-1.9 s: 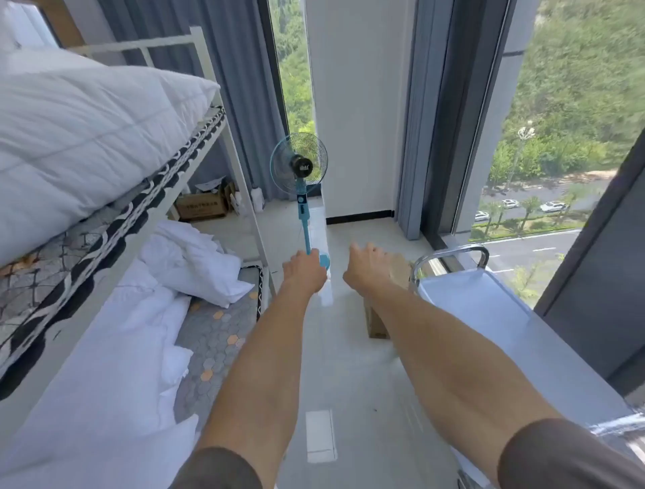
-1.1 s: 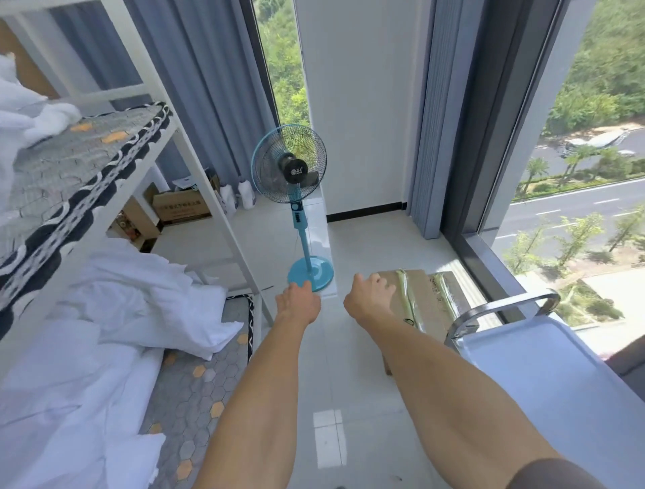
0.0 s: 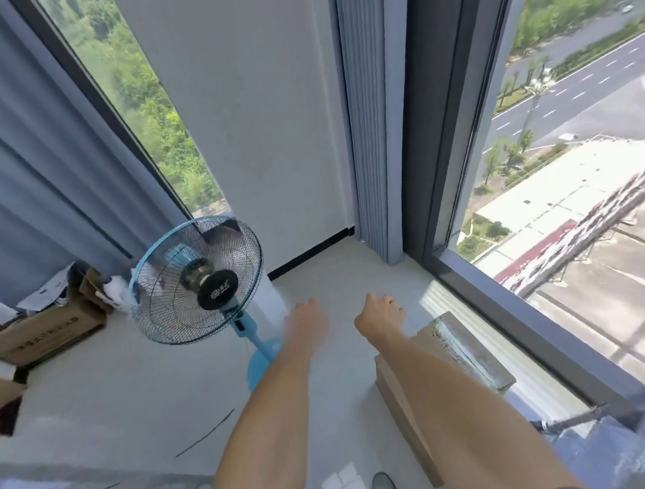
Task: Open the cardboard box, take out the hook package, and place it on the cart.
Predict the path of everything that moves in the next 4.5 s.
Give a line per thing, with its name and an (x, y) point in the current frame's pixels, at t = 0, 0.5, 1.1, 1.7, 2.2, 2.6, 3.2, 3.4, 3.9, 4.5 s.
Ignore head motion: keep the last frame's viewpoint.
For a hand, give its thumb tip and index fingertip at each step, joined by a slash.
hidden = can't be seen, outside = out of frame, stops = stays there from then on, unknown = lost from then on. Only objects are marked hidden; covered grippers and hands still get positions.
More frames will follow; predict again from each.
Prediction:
black-handled scissors: (455, 434) (455, 434) (455, 434) (455, 434) (437, 431) (442, 419) (436, 384) (434, 386) (422, 375) (418, 353)
left hand: (317, 313)/(311, 309) (372, 272)/(373, 264) (406, 316)/(408, 309) (418, 376)/(420, 376) (428, 412)/(427, 414) (426, 414)/(428, 413) (427, 391)/(426, 390) (432, 382)/(431, 385) (421, 366)/(422, 369) (400, 353)/(404, 344)
right hand: (371, 316)/(371, 307) (406, 287)/(412, 282) (430, 345)/(444, 342) (443, 404)/(454, 409) (459, 422)/(467, 428) (460, 420)/(468, 426) (441, 388)/(438, 388) (443, 390)/(438, 391) (436, 391)/(439, 386) (423, 368)/(418, 367)

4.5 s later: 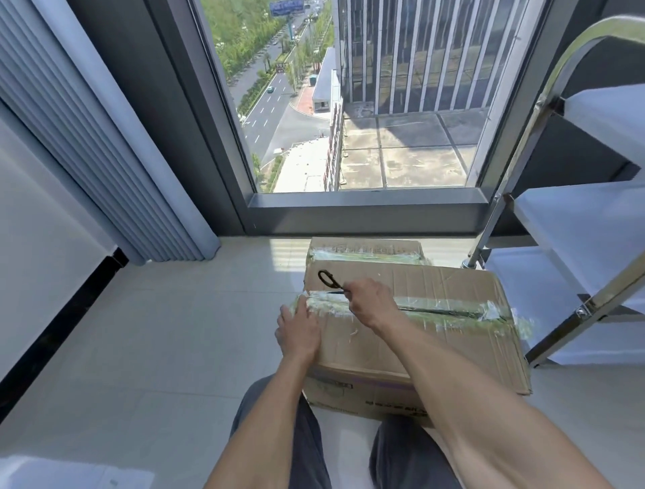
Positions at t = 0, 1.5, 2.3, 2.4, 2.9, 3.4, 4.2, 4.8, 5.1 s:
large cardboard box: (408, 333) (396, 334) (397, 334) (397, 334) (399, 332) (395, 346) (401, 349) (398, 289) (400, 289)
black-handled scissors: (335, 283) (482, 311) hidden hidden hidden (471, 264) (401, 282) (391, 193) (364, 217)
left hand: (310, 313)/(304, 297) (310, 325)/(301, 309) (389, 314)/(377, 308) (389, 311)/(376, 310) (392, 309)/(372, 319) (394, 402)/(371, 388) (351, 307)/(350, 294) (330, 256)/(324, 238) (331, 253)/(328, 264)
right hand: (358, 295)/(351, 300) (457, 311)/(452, 311) (453, 328)/(446, 321) (456, 325)/(448, 323) (539, 326)/(540, 332) (500, 297)/(487, 287) (428, 294)/(421, 294) (398, 208)/(395, 215) (382, 225)/(374, 223)

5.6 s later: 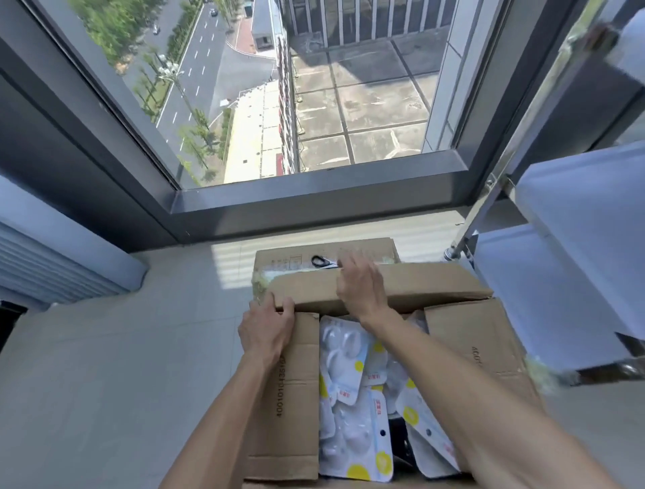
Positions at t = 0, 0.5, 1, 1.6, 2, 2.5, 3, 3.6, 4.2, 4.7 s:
large cardboard box: (388, 373) (392, 427) (385, 447) (364, 401) stops
pack of white hooks: hidden hidden (296, 424) (303, 412) (304, 393) (327, 410) (283, 335) hidden outside outside
pack of round grey-blue hooks: hidden hidden (464, 359) (464, 359) (445, 350) (421, 377) (416, 350) hidden outside outside
left hand: (285, 298)/(274, 302) (370, 421)/(360, 390) (232, 446)/(213, 416) (293, 414)/(285, 394) (309, 399)/(310, 424) (316, 437)/(319, 426) (255, 386)/(260, 372) unknown
right hand: (350, 275)/(343, 269) (413, 393)/(416, 368) (550, 418)/(576, 390) (465, 406)/(471, 382) (437, 388)/(447, 392) (429, 430)/(429, 420) (448, 396)/(434, 386) unknown

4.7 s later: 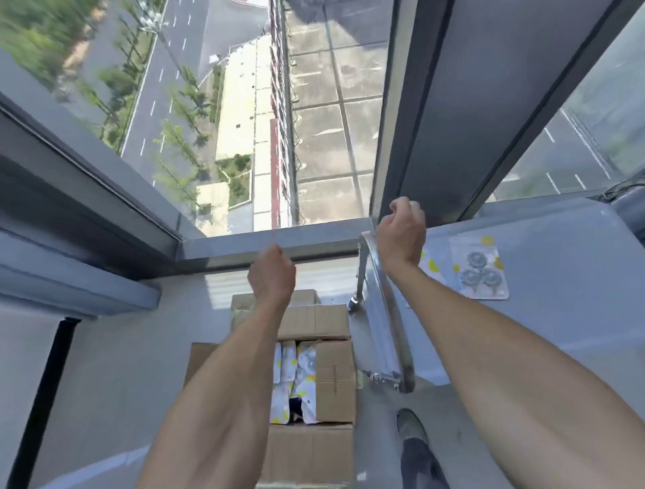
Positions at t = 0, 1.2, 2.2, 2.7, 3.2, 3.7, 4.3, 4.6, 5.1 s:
pack of pale green hooks: hidden (251, 375) (452, 304) (437, 341) hidden hidden hidden (430, 349) (430, 349)
pack of white hooks: hidden (276, 362) (519, 296) (487, 326) stops
pack of white hooks: hidden (269, 403) (269, 403) (269, 403) (269, 403) (269, 403) (257, 394) (232, 330) (503, 263)
pack of white hooks: hidden hidden hidden hidden (271, 364) (267, 356) (281, 358) (279, 313) outside
left hand: (276, 259)/(279, 259) (245, 373)/(246, 381) (451, 282)/(448, 293) (440, 312)/(429, 320) (244, 316)/(246, 321) (244, 396)/(242, 401) (248, 399)/(252, 394) (227, 338)/(230, 348) (494, 250)/(482, 257)
right hand: (397, 221)/(391, 209) (276, 372)/(272, 370) (543, 297)/(539, 292) (506, 307)/(505, 305) (333, 251)/(327, 249) (272, 361)/(277, 364) (289, 364)/(291, 363) (294, 315)/(300, 316) outside

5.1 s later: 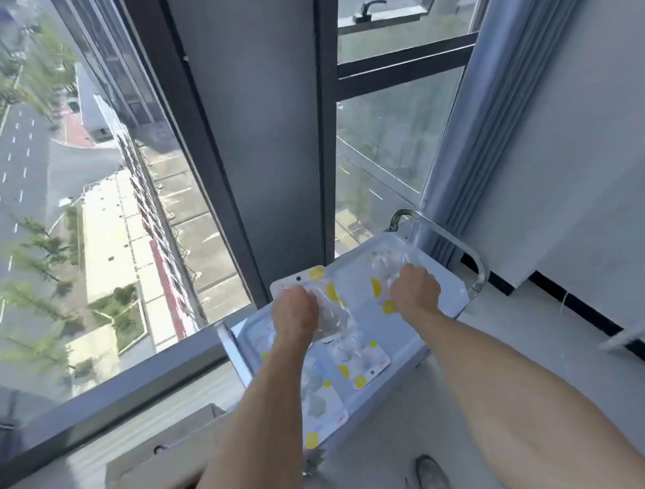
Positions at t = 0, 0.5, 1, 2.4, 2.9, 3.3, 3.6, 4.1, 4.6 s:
pack of white hooks: (312, 300) (390, 327) hidden hidden hidden hidden hidden hidden (391, 337)
pack of white hooks: (391, 274) (418, 302) hidden hidden hidden hidden hidden hidden hidden
left hand: (301, 294)/(301, 301) (384, 315)/(380, 325) (215, 301)/(210, 308) outside outside outside outside outside outside
right hand: (405, 281)/(405, 280) (428, 307)/(423, 308) (299, 272)/(294, 272) outside outside outside outside outside outside

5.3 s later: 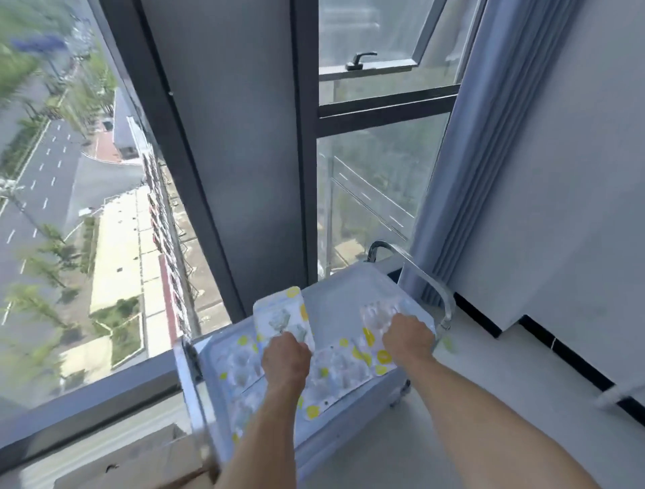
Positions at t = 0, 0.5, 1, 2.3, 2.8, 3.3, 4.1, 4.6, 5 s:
pack of grey-green hexagonal hooks: (283, 321) (332, 319) (324, 318) stops
pack of white oval hooks: (385, 328) (407, 322) (409, 331) (409, 331) (409, 331) (409, 331) (409, 331) hidden hidden
pack of grey-green hooks: hidden hidden hidden outside outside outside (352, 283) (354, 274) (333, 274)
pack of white hooks: hidden hidden hidden outside outside (39, 446) (387, 270) (387, 268) (363, 269)
left hand: (300, 347)/(295, 351) (351, 326)/(347, 332) (284, 314)/(280, 318) outside outside (15, 472)/(25, 480) (347, 298)/(343, 306) (336, 287)/(334, 296) (175, 286)/(170, 291)
right hand: (398, 330)/(396, 325) (422, 323)/(417, 322) (368, 344)/(371, 347) outside outside (80, 449)/(71, 455) (385, 285)/(382, 282) (371, 279)/(371, 279) (249, 266)/(247, 266)

